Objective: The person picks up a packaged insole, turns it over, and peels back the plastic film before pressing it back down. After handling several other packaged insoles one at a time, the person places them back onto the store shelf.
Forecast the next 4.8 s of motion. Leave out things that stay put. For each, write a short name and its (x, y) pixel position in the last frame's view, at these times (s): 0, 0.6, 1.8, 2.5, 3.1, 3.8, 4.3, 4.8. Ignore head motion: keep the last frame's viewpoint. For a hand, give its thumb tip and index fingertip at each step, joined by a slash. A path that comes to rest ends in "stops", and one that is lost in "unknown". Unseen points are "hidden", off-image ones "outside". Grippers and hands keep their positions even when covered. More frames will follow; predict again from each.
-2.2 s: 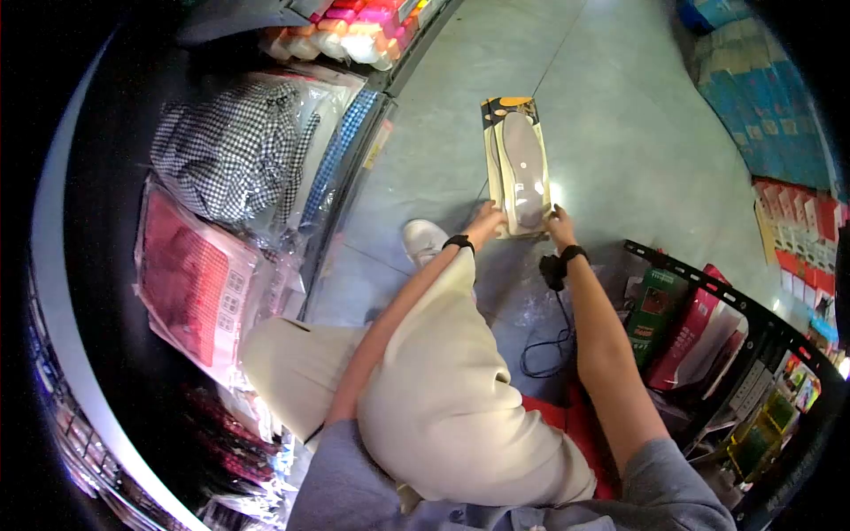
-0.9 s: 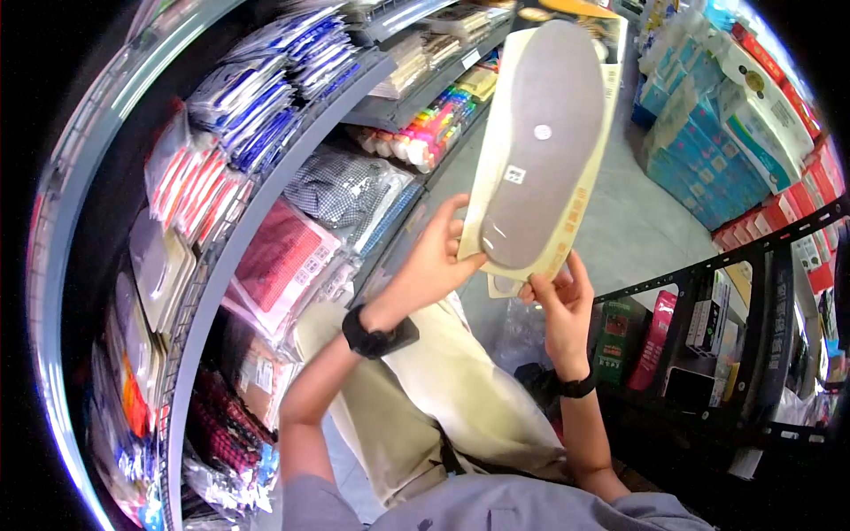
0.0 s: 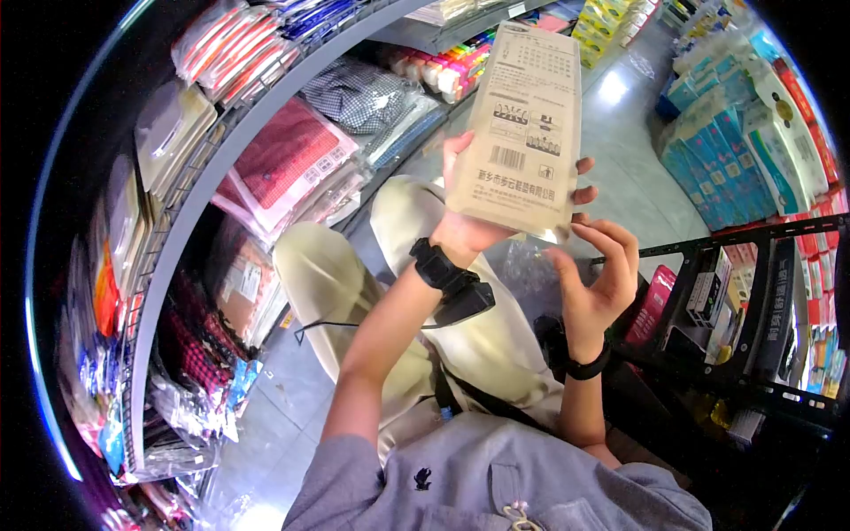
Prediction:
packaged gray insoles on yellow card: (521, 129) (533, 114) (552, 139) (499, 171) (513, 197) (514, 187) (471, 165) (292, 192)
left hand: (470, 121)/(570, 129) (411, 193)/(525, 202) (487, 236)/(465, 189) (459, 227)/(448, 192) (421, 236)/(435, 211) (420, 257)/(424, 231) (441, 285)/(433, 253) (292, 330)/(275, 301)
right hand: (554, 246)/(578, 231) (644, 70)/(691, 34) (639, 104)/(629, 79) (553, 168)/(556, 143) (574, 211)/(567, 199) (538, 224)/(551, 198) (501, 250)/(506, 213) (381, 323)/(375, 310)

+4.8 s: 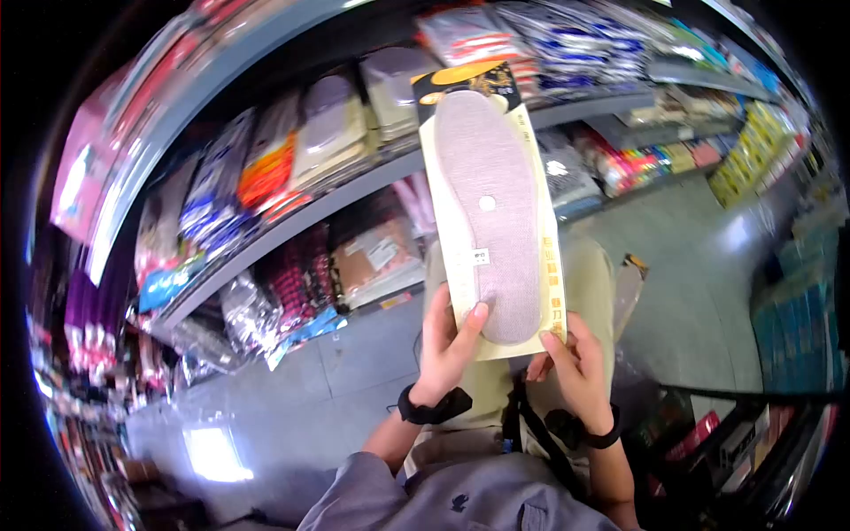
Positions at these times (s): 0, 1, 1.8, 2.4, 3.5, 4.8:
packaged gray insoles on yellow card: (489, 206) (333, 126) (323, 124) stops
packaged gray insoles on yellow card: (627, 292) (627, 292) (627, 292) (636, 288) (727, 235) (689, 207)
left hand: (481, 305)/(470, 278) (322, 209)/(286, 179) (496, 254)/(503, 232) (633, 308)/(627, 308) (700, 257)/(698, 252) (648, 234)/(706, 254)
right hand: (546, 335)/(542, 325) (346, 157)/(357, 147) (570, 247)/(568, 239) (630, 332)/(629, 333) (717, 308)/(713, 303) (651, 331)/(681, 320)

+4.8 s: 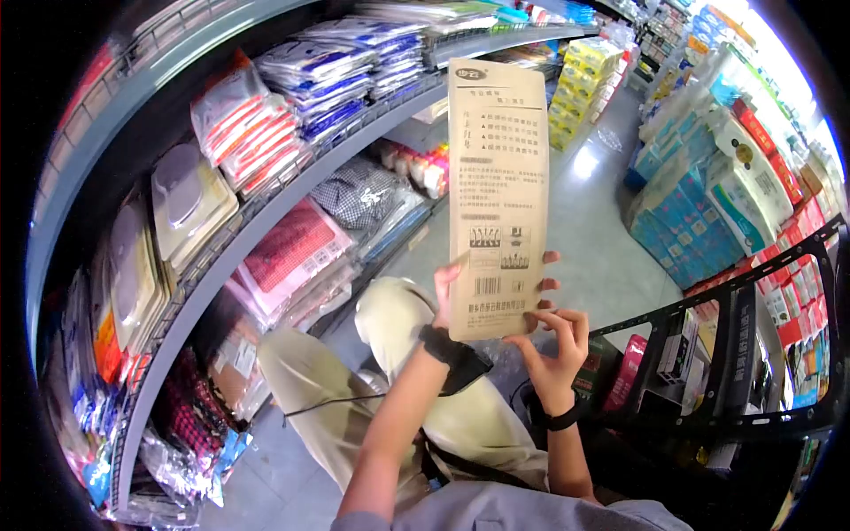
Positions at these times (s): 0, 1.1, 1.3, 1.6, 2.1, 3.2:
packaged gray insoles on yellow card: (498, 199) (555, 257) (566, 244) (436, 215) (178, 308) (161, 222)
left hand: (456, 255)/(539, 238) (513, 304)/(498, 262) (505, 326)/(500, 290) (425, 321)/(404, 280) (206, 360)/(188, 330) (197, 299)/(176, 277)
right hand: (511, 338)/(539, 314) (580, 320)/(589, 296) (582, 317)/(593, 291) (515, 316)/(539, 274) (296, 350)/(286, 307) (276, 518)/(240, 522)

